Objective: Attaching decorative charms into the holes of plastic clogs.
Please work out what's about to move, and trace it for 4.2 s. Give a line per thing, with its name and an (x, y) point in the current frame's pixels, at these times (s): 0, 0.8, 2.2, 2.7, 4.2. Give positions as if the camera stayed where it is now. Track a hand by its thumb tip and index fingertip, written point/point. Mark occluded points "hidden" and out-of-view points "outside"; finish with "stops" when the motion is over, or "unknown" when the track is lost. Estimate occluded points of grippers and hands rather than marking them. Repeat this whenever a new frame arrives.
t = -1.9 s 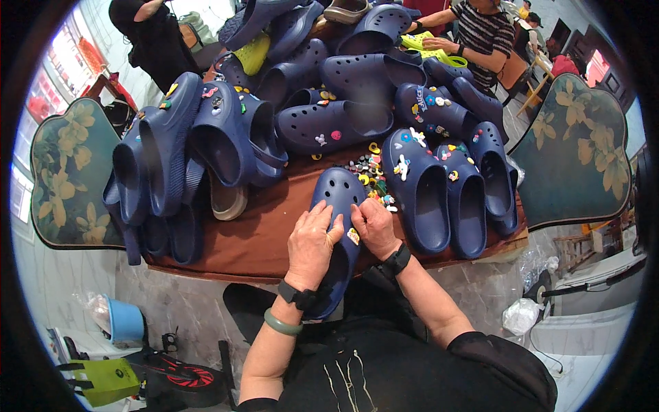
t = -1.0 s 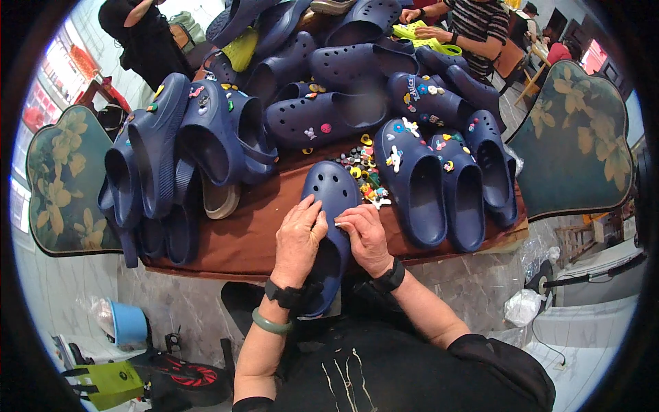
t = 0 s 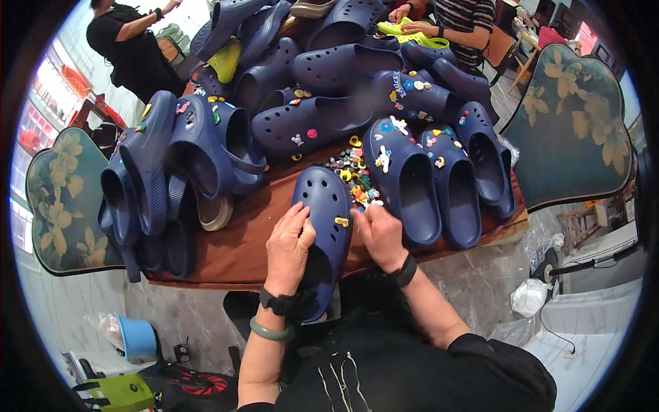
yellow and red bear charm: (342, 221) (341, 215) (300, 223) hidden (300, 211)
left hand: (308, 225)/(306, 210) (307, 222)/(307, 209) (352, 272)/(357, 265) (340, 252)/(315, 217) (335, 252)/(295, 212)
right hand: (354, 213)/(363, 222) (342, 214)/(345, 210) (324, 232)/(304, 224) (364, 193)/(360, 186) (347, 177)/(341, 173)

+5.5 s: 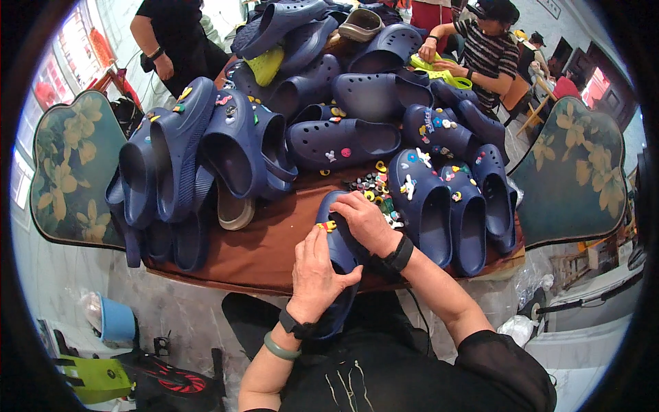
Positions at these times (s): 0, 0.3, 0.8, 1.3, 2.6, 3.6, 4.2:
navy blue plastic clog: (340, 257) (339, 258) (339, 258) (341, 259) (328, 254) stops
yellow and red bear charm: (327, 226) (328, 227) (327, 227) (330, 226) (314, 218) stops
pink flip-flop charm: hidden hidden hidden (338, 210) (324, 200) stops
left hand: (355, 268)/(324, 228) (357, 270)/(325, 229) (353, 269)/(323, 227) (357, 269)/(326, 228) (335, 262)/(310, 219) (339, 262)/(314, 222) (341, 263)/(314, 223)
right hand: (343, 216)/(334, 207) (344, 226)/(336, 212) (338, 221)/(332, 210) (353, 217)/(337, 213) (393, 204)/(389, 201) (350, 216)/(347, 204) (349, 221)/(347, 212)

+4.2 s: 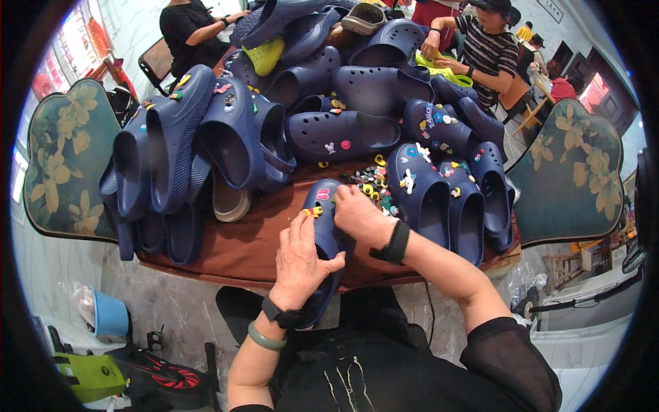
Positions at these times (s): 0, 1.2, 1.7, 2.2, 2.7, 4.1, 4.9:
cream and yellow patterned charm: hidden (361, 207) (342, 209) stops
blue flower charm: (378, 229) (378, 229) (378, 229) (378, 229) (378, 229) (340, 243) (340, 237)
right hand: (346, 215)/(344, 205) (362, 211)/(367, 210) (339, 210)/(344, 210) (339, 214)/(356, 210) (371, 201)/(377, 199) (341, 241)/(342, 236) (345, 245)/(345, 232)

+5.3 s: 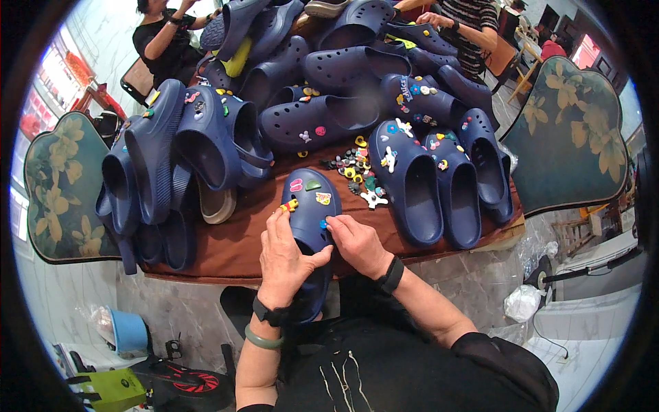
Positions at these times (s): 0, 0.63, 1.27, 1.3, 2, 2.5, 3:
right hand: (329, 233)/(329, 221) (330, 234)/(330, 223) (379, 203)/(376, 198) (380, 202)/(377, 198) (365, 202)/(362, 192) (334, 217)/(325, 201) (338, 223)/(329, 211)

